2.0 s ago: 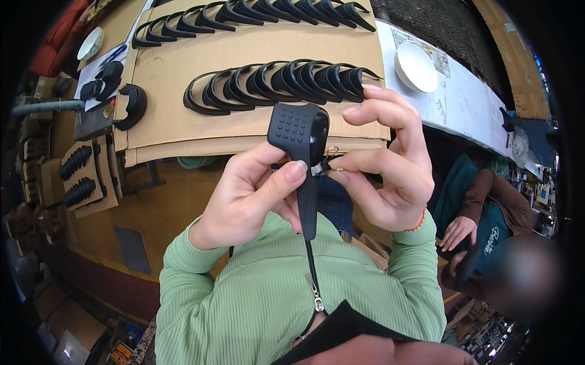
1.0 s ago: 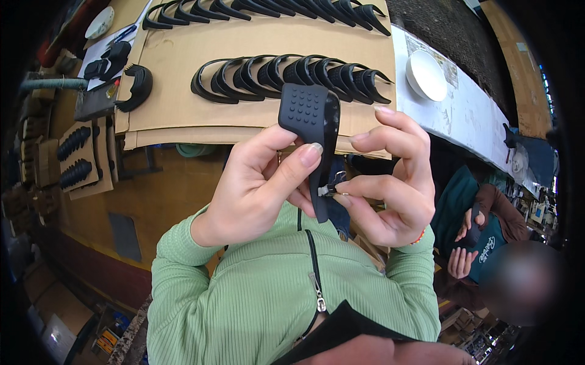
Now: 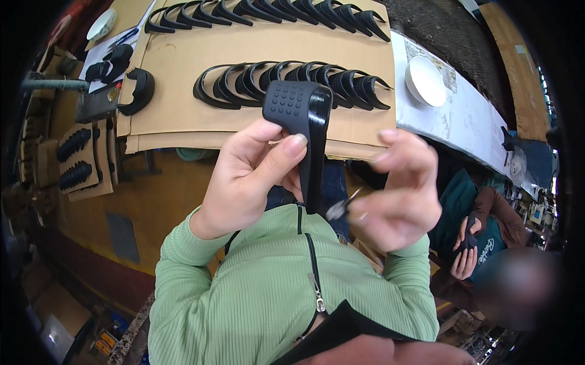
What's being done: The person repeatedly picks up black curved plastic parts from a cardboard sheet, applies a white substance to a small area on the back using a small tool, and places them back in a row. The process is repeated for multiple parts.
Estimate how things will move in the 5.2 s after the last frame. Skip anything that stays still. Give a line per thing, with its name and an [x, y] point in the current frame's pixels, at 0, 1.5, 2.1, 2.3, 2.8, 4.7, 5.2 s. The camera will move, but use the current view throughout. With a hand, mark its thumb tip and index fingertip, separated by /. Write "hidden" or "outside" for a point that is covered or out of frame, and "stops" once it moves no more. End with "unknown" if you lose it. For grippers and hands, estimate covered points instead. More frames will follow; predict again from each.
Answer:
black curved plastic part: [304, 119] [178, 93] stops
black curved plastic part: hidden hidden [140, 85] [144, 83] [156, 50] [325, 179] [327, 181]
binder clip applicator with white pad: [341, 208] [335, 171] [436, 96] [443, 90] [442, 89] [351, 206] [346, 206]
left hand: [295, 141]/[312, 131] [165, 96]/[180, 94] [148, 91]/[128, 74] [154, 89]/[138, 66] [163, 56]/[153, 36] [325, 202]/[335, 120] [326, 207]/[335, 122]
right hand: [352, 208]/[360, 201] [342, 177]/[345, 167] [440, 101]/[442, 100] [450, 93]/[450, 92] [449, 91]/[449, 90] [361, 213]/[368, 204] [356, 213]/[361, 208]

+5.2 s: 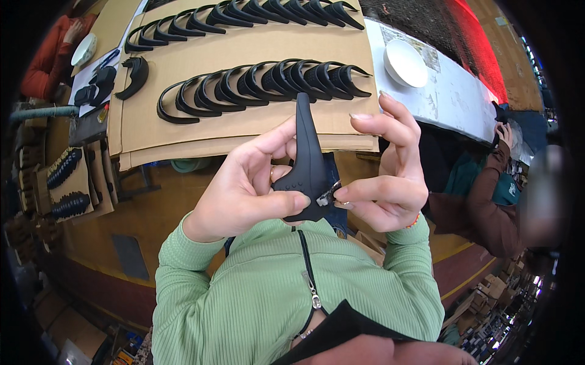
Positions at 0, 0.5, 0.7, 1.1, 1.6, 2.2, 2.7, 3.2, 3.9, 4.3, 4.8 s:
black curved plastic part: [307, 173] [306, 172] [306, 172] [307, 173] [308, 174] [308, 180] [310, 188] [312, 195] [314, 202] [301, 178] [309, 190]
binder clip applicator with white pad: [328, 196] [326, 195] [325, 195] [325, 192] [325, 185] [327, 174] [329, 165] [333, 155] [341, 135] [331, 201] [363, 118]
left hand: [307, 199]/[308, 114] [309, 202]/[307, 111] [310, 203]/[308, 111] [309, 206]/[304, 110] [306, 209]/[300, 109] [306, 213]/[304, 114] [307, 224]/[310, 121] [305, 230]/[316, 127] [295, 242]/[316, 142] [290, 218]/[296, 115] [291, 228]/[309, 134]
right hand: [340, 202]/[343, 196] [339, 200]/[342, 195] [338, 200]/[341, 194] [339, 198]/[342, 193] [339, 190]/[344, 187] [339, 180]/[346, 174] [338, 170]/[348, 166] [342, 159]/[351, 160] [351, 142]/[363, 139] [342, 198]/[351, 188] [364, 126]/[376, 117]

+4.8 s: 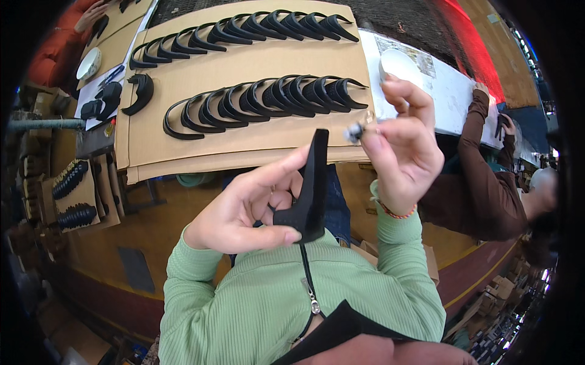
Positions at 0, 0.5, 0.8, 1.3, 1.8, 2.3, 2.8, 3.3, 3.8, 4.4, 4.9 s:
black curved plastic part: [169, 129] [169, 129] [169, 129] [169, 129] [169, 129] [169, 129] [169, 129] [169, 129] [169, 129] [169, 129] [159, 136]
black curved plastic part: [309, 201] [304, 189] [303, 188] [300, 186] [278, 174] [106, 143] [107, 114] [109, 116] [111, 115] [111, 120] [87, 129]
binder clip applicator with white pad: [356, 131] [324, 168] [323, 175] [319, 184] [414, 144] [381, 139] [373, 136] [363, 137] [366, 134] [372, 128] [383, 131]
large cardboard sheet: [248, 66] [248, 66] [248, 66] [248, 66] [248, 66] [248, 66] [248, 66] [250, 68] [246, 65] [234, 73] [233, 58]
left hand: [293, 237]/[307, 149] [293, 223]/[303, 137] [293, 222]/[301, 136] [293, 219]/[300, 131] [260, 212]/[268, 172] [106, 164]/[108, 157] [104, 131]/[106, 125] [104, 133]/[108, 126] [104, 129]/[107, 122] [105, 133]/[107, 126] [80, 142]/[84, 132]
right hand: [357, 139]/[368, 129] [338, 173]/[344, 164] [337, 179]/[343, 172] [336, 190]/[340, 182] [418, 144]/[417, 138] [386, 140]/[384, 140] [378, 132]/[374, 123] [368, 134]/[366, 135] [374, 132]/[372, 128] [378, 126]/[373, 118] [390, 131]/[384, 115]

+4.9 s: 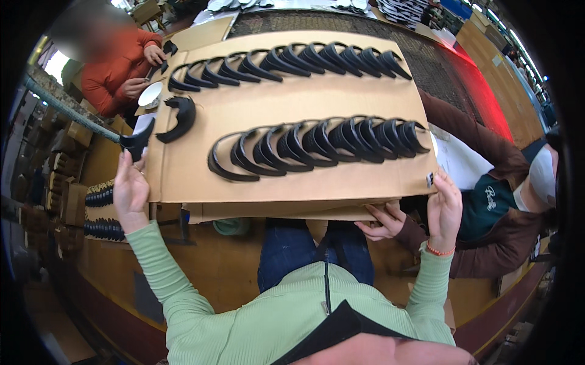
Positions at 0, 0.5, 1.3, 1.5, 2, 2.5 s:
black curved plastic part: [136, 142] [125, 132] [124, 139] [127, 141] [131, 148] [139, 144]
binder clip applicator with white pad: [431, 179] [449, 172] [446, 166] [443, 167] [439, 175] [434, 183]
large cardboard sheet: [291, 105] [300, 87] [294, 90] [298, 90] [304, 96] [303, 101]
left hand: [127, 153]/[133, 145] [112, 149]/[120, 141] [112, 153]/[122, 142] [114, 155]/[125, 143] [123, 164]/[132, 152] [132, 159]/[137, 149]
right hand: [438, 177]/[431, 163] [460, 172]/[451, 161] [454, 166]/[447, 154] [451, 165]/[444, 153] [446, 173]/[446, 173] [441, 181]/[441, 181]

